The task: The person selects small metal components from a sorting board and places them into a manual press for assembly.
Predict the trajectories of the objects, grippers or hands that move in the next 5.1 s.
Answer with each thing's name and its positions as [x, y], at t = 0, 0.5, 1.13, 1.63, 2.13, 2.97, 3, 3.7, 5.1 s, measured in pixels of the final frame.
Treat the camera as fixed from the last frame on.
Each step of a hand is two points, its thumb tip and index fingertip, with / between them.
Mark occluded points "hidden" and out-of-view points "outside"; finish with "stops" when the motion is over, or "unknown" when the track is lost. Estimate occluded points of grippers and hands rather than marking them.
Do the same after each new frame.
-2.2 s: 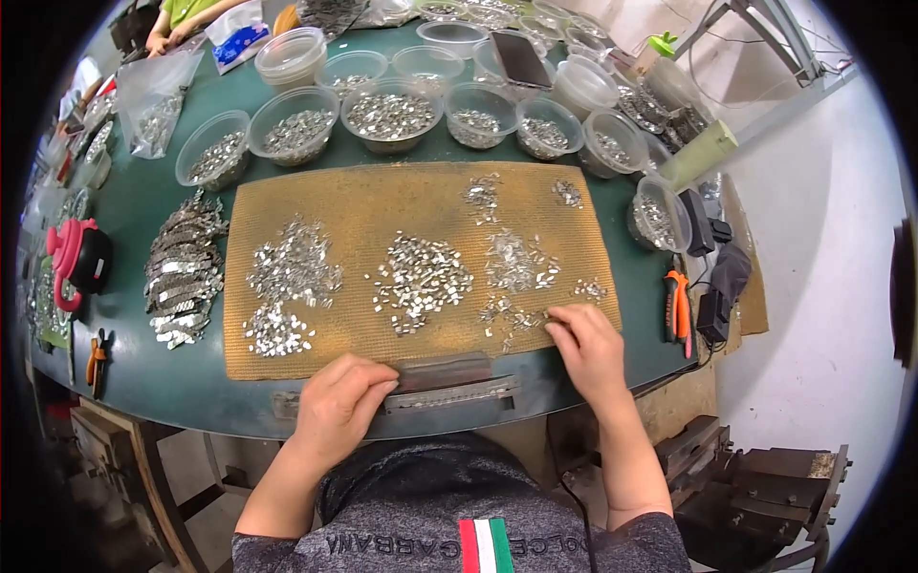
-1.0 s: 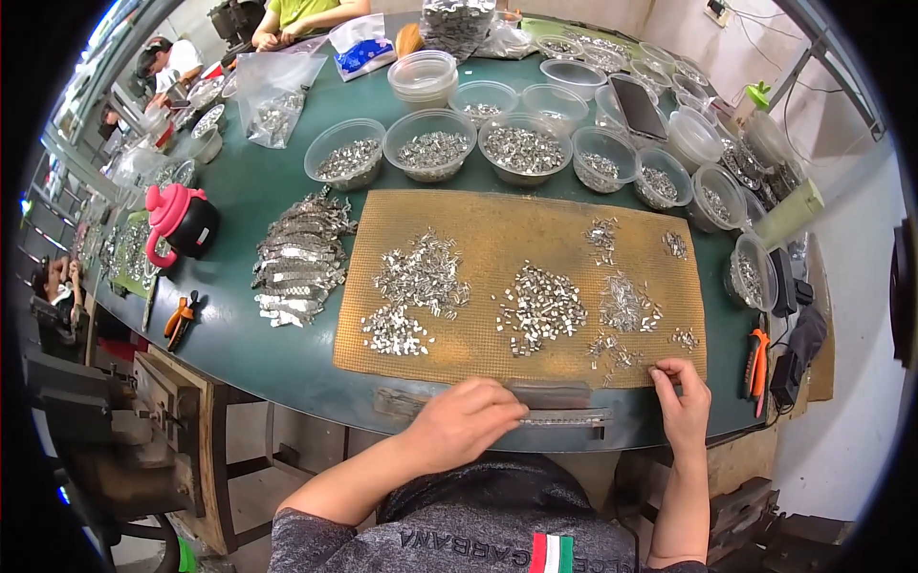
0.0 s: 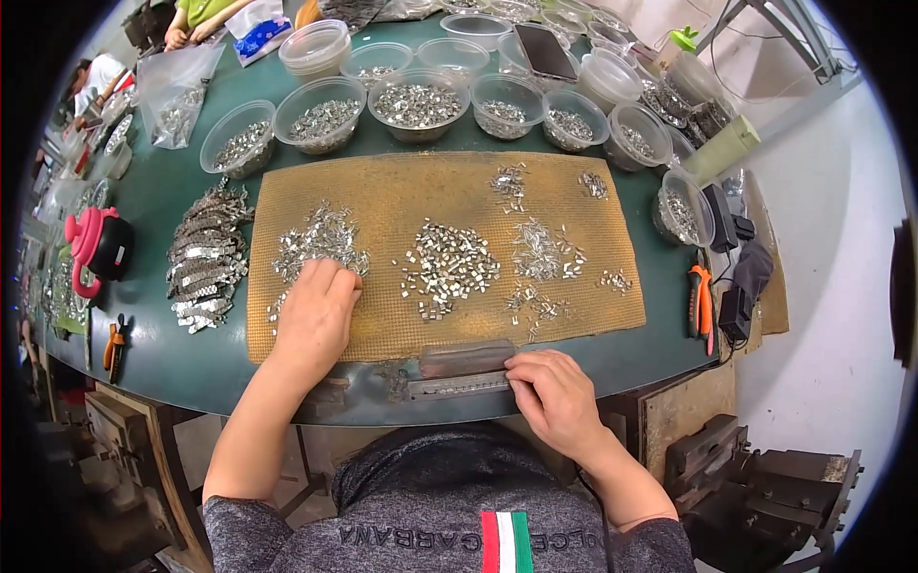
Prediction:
left hand: [354, 293]/[352, 288] [352, 295]/[353, 289] [351, 295]/[350, 288] [372, 327]/[370, 317] [408, 365]/[395, 356] [408, 369]/[410, 348] [409, 369]/[410, 350] [449, 393]/[448, 384] [439, 406]/[441, 382]
right hand: [512, 382]/[514, 374] [519, 392]/[510, 376] [537, 335]/[532, 324] [550, 348]/[553, 339] [507, 382]/[509, 374] [511, 387]/[508, 376] [511, 389]/[508, 375] [520, 380]/[518, 367] [373, 256]/[359, 245]

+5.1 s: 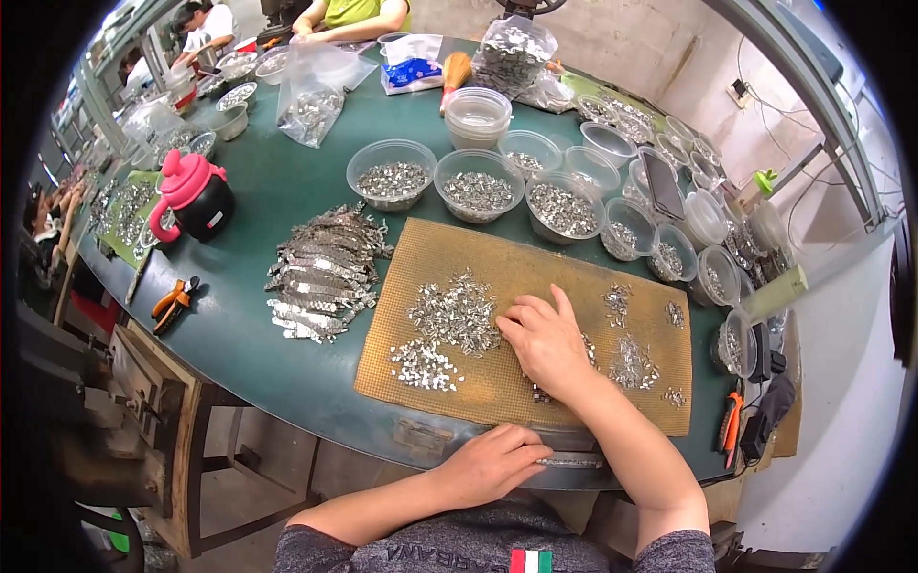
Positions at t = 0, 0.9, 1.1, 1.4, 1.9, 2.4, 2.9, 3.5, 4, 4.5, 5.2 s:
left hand: [538, 470]/[548, 451] [504, 444]/[511, 427] [461, 388]/[465, 372] [463, 381]/[464, 371] [459, 395]/[456, 386] [485, 418]/[490, 398] [516, 436]/[520, 426] [550, 460]/[553, 451] [550, 462]/[559, 454] [544, 469]/[552, 461] [499, 426]/[506, 412]
right hand: [513, 335]/[503, 322] [514, 367]/[511, 360] [505, 368]/[506, 361] [506, 371]/[509, 362] [584, 412]/[583, 404] [596, 453]/[600, 445] [583, 459]/[588, 453] [583, 471]/[583, 454] [586, 468]/[584, 452] [546, 398]/[540, 383] [521, 370]/[526, 363]

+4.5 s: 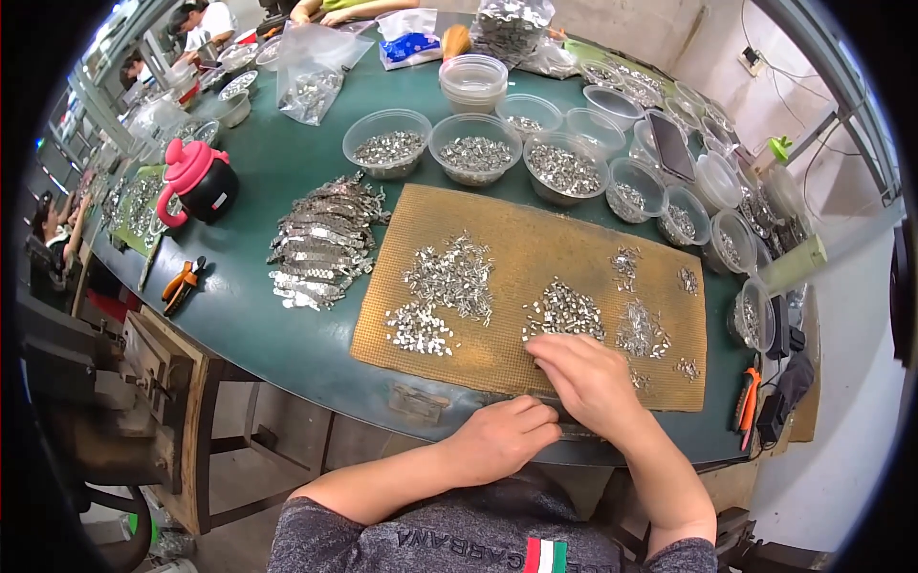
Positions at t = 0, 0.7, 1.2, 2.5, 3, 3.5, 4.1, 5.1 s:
left hand: [543, 440]/[552, 432] [494, 391]/[501, 376] [483, 317]/[486, 311] [482, 323]/[483, 311] [480, 325]/[480, 317] [458, 303]/[462, 299] [480, 324]/[488, 312] [528, 407]/[539, 390]
right hand: [544, 362]/[537, 345] [519, 332]/[524, 325] [592, 401]/[595, 387] [561, 371]/[557, 356] [492, 298]/[496, 290] [538, 331]/[535, 321] [583, 425]/[584, 416] [573, 443]/[573, 428]

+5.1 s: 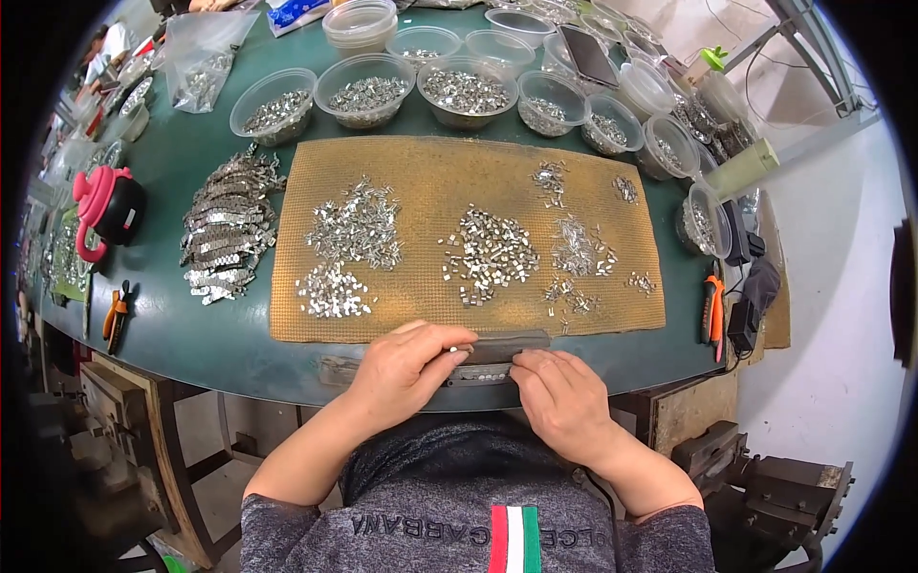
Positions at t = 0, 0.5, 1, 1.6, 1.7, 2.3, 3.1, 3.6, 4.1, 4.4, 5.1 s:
small silver metal link: [453, 348] [462, 355] [475, 357] [477, 360] [481, 360] hidden hidden hidden hidden hidden hidden
left hand: [461, 356]/[468, 335] [472, 363]/[480, 343] [484, 367]/[492, 348] [485, 367]/[495, 348] [486, 367]/[498, 347] [503, 374]/[513, 349] [488, 367]/[500, 341] [495, 374]/[528, 335] [405, 274]/[413, 253] [398, 264]/[401, 253] [409, 291]/[414, 275]
right hand: [524, 386]/[519, 370] [524, 373]/[526, 365] [522, 376]/[522, 368] [521, 376]/[522, 366] [521, 381]/[520, 368] [517, 373]/[516, 361] [521, 384]/[518, 368] [511, 374]/[508, 356] [534, 366]/[535, 359] [520, 378]/[519, 369] [524, 387]/[517, 366]

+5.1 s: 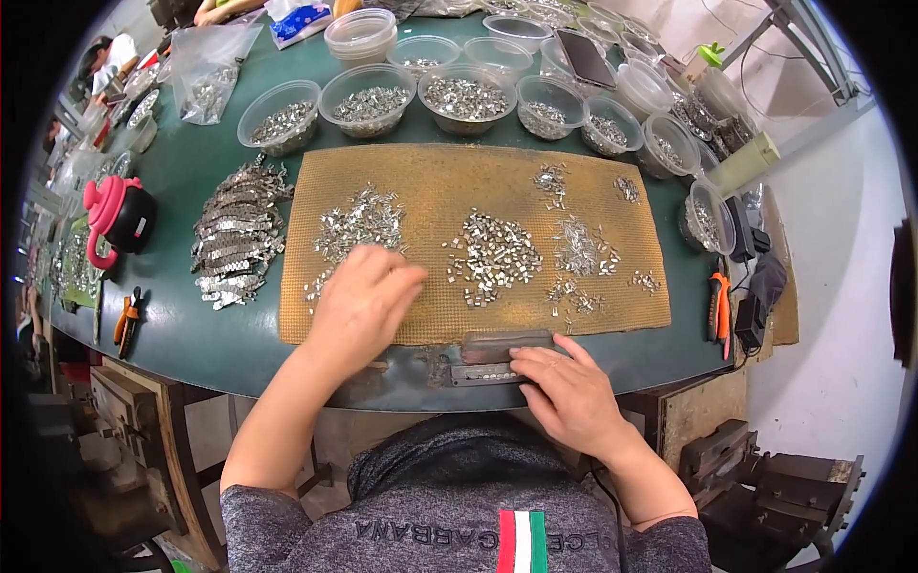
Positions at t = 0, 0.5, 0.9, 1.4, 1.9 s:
long gray metal jig with links: [502, 374] [527, 371] [530, 370] [637, 428] [703, 488]
left hand: [413, 293]/[417, 277] [482, 395]/[512, 370] [471, 390]/[478, 356] [606, 412]/[628, 389] [711, 458]/[730, 452]
right hand: [529, 387]/[520, 365] [560, 395]/[564, 354] [573, 393]/[582, 338] [634, 472]/[666, 444] [674, 518]/[696, 515]

